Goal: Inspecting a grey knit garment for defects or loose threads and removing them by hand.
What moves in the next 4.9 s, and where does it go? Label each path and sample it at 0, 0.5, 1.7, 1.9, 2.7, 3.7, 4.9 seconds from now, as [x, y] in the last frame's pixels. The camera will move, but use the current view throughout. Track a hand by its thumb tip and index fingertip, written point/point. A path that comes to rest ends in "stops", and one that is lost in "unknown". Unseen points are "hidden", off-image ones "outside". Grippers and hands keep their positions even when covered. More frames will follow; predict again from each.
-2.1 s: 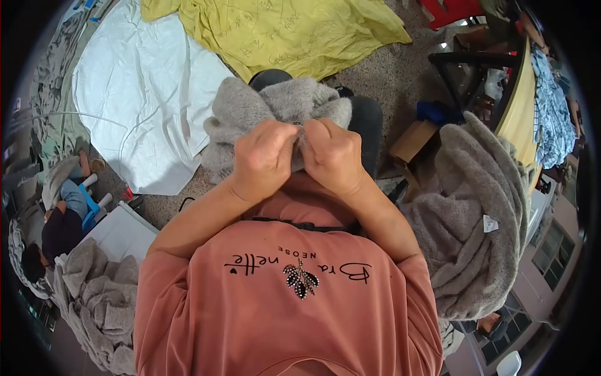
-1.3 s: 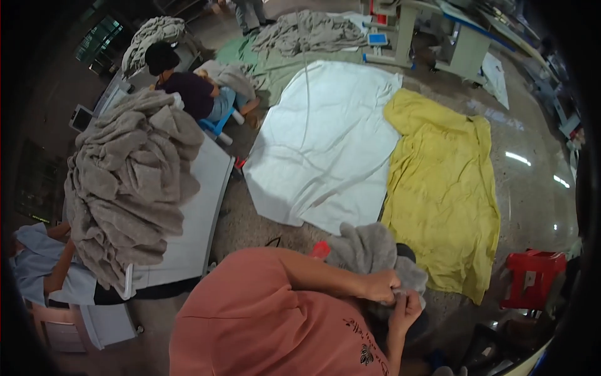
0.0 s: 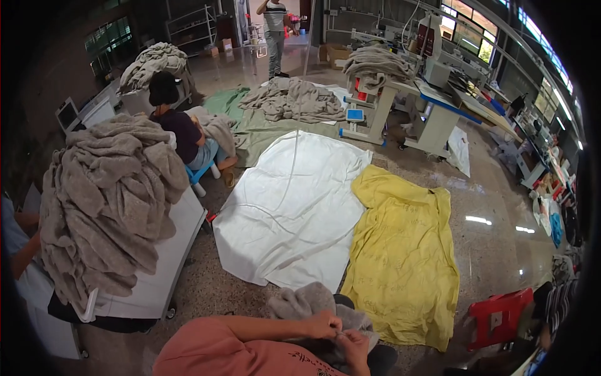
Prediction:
grey knit cardigan: [315, 308] [321, 315] [338, 329] [339, 331] [324, 324] [306, 289] hidden
left hand: [337, 335]/[335, 333] [328, 286]/[330, 285] [296, 328]/[299, 328] [291, 328]/[295, 328] [276, 344]/[273, 339] [259, 235]/[258, 236] outside
right hand: [342, 334]/[340, 336] [337, 321]/[337, 312] outside outside [347, 321]/[353, 322] [378, 331]/[386, 320] outside

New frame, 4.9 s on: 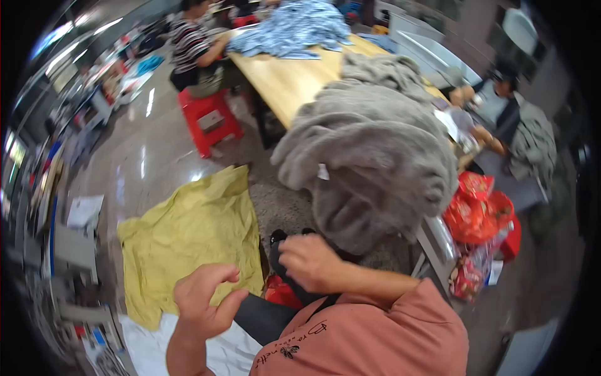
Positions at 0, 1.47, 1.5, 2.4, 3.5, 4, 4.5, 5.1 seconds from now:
grey knit cardigan: [371, 169] [156, 291] [152, 309] [280, 286] [272, 300] [267, 294] [264, 294] [269, 289]
left hand: [241, 288]/[234, 271] [216, 239]/[194, 229] [213, 242]/[193, 232] [218, 332]/[221, 328] [244, 359]/[244, 356] [272, 326]/[266, 321] [262, 327]/[257, 320] [248, 318]/[247, 312]
right hand: [293, 270]/[286, 259] [372, 165]/[376, 140] [373, 163]/[376, 138] [363, 250]/[355, 247] [298, 238]/[292, 235] [277, 294]/[271, 291] [273, 280]/[270, 277] [302, 294]/[292, 294]

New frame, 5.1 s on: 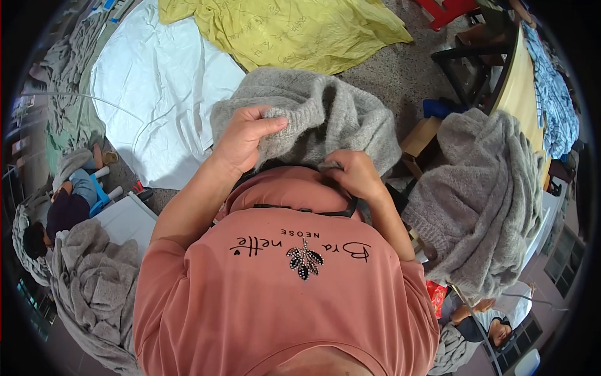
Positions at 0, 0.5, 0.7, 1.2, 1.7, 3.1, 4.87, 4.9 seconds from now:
left hand: [284, 121]/[291, 113] [311, 133]/[316, 129] [309, 134]/[316, 135] [309, 138]/[315, 136] [296, 143]/[304, 135] [291, 135]/[288, 136] [258, 104]/[268, 107] [260, 106]/[269, 109]
right hand: [335, 169]/[333, 157] [319, 179]/[309, 171] [321, 161]/[319, 150] [325, 152]/[320, 145] [319, 146]/[315, 134] [298, 144]/[298, 137] [350, 144]/[351, 136] [352, 143]/[353, 135]

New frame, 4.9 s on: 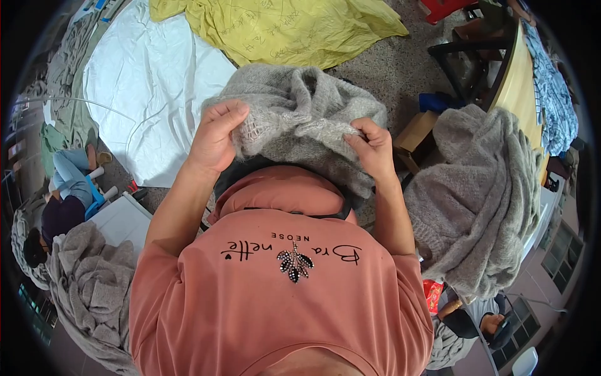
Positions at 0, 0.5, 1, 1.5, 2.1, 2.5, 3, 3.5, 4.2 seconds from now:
grey knit cardigan: [300, 113] [295, 107] [291, 106] [285, 101] [287, 104] [295, 104] [298, 105] [293, 105] [289, 107]
left hand: [244, 106]/[254, 108] [297, 130]/[293, 140] [281, 143]/[278, 144] [268, 138]/[268, 133] [269, 134]/[270, 131] [262, 127]/[263, 126] [273, 142]/[275, 136] [260, 135]/[262, 130] [278, 160]/[277, 161]
right hand: [344, 140]/[345, 132] [303, 179]/[292, 173] [299, 147]/[292, 141] [285, 138]/[277, 130] [290, 137]/[286, 134] [285, 131]/[282, 130] [294, 140]/[286, 125] [320, 139]/[312, 125] [277, 143]/[279, 148]

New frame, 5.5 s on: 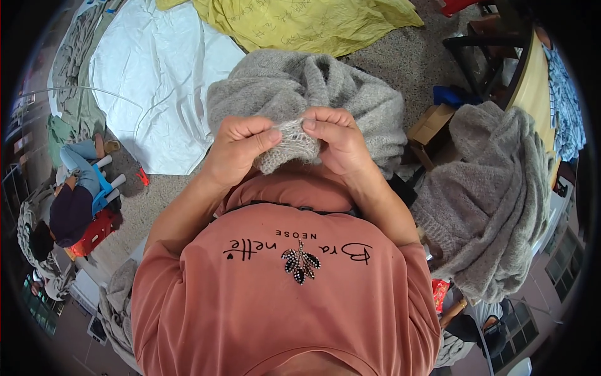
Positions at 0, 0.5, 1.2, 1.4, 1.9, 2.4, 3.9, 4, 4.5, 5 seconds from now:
grey knit cardigan: [308, 98] [304, 96] [312, 102] [313, 104] [310, 98] [301, 91] [342, 108] [334, 102] [326, 99] [326, 95]
left hand: [281, 140]/[282, 144] [272, 138]/[276, 138] [227, 119]/[232, 112] [233, 119]/[239, 113] [305, 139]/[301, 146] [283, 140]/[283, 136] [281, 126]/[287, 122] [287, 124]/[294, 121] [276, 125]/[281, 121] [288, 136]/[291, 130]
right hand: [306, 125]/[300, 123] [297, 141]/[295, 142] [346, 130]/[347, 113] [358, 126]/[354, 112] [321, 163]/[318, 153] [303, 136]/[291, 134] [305, 144]/[298, 133] [307, 140]/[306, 137] [295, 133]/[292, 125] [307, 145]/[298, 125]

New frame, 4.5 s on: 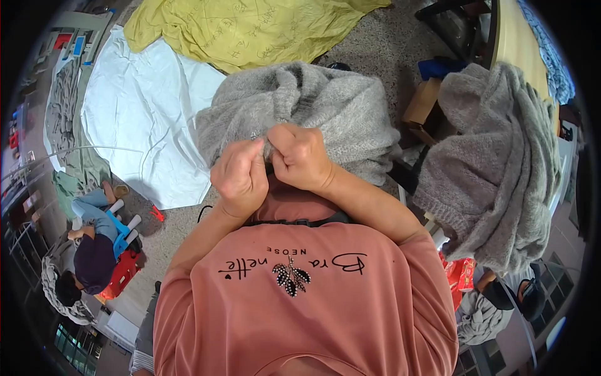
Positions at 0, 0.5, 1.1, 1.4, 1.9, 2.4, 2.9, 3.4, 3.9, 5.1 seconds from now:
grey knit cardigan: [299, 108] [294, 106] [274, 111] [258, 117] [253, 119] [272, 113] [271, 112] [275, 109] [287, 115] [246, 114]
left hand: [256, 146]/[258, 142] [267, 156]/[265, 151] [230, 130]/[231, 124] [263, 151]/[261, 153] [271, 150]/[266, 146] [283, 160]/[282, 159] [257, 149]/[260, 149] [268, 156]/[267, 160] [225, 146]/[228, 143] [284, 135]/[287, 136]
right hand: [279, 148]/[273, 142] [290, 158]/[275, 142] [310, 140]/[293, 126] [328, 153]/[304, 131] [287, 137]/[290, 137] [282, 140]/[278, 144] [284, 136]/[282, 140] [272, 143]/[273, 144] [332, 135]/[329, 125] [296, 144]/[283, 144]

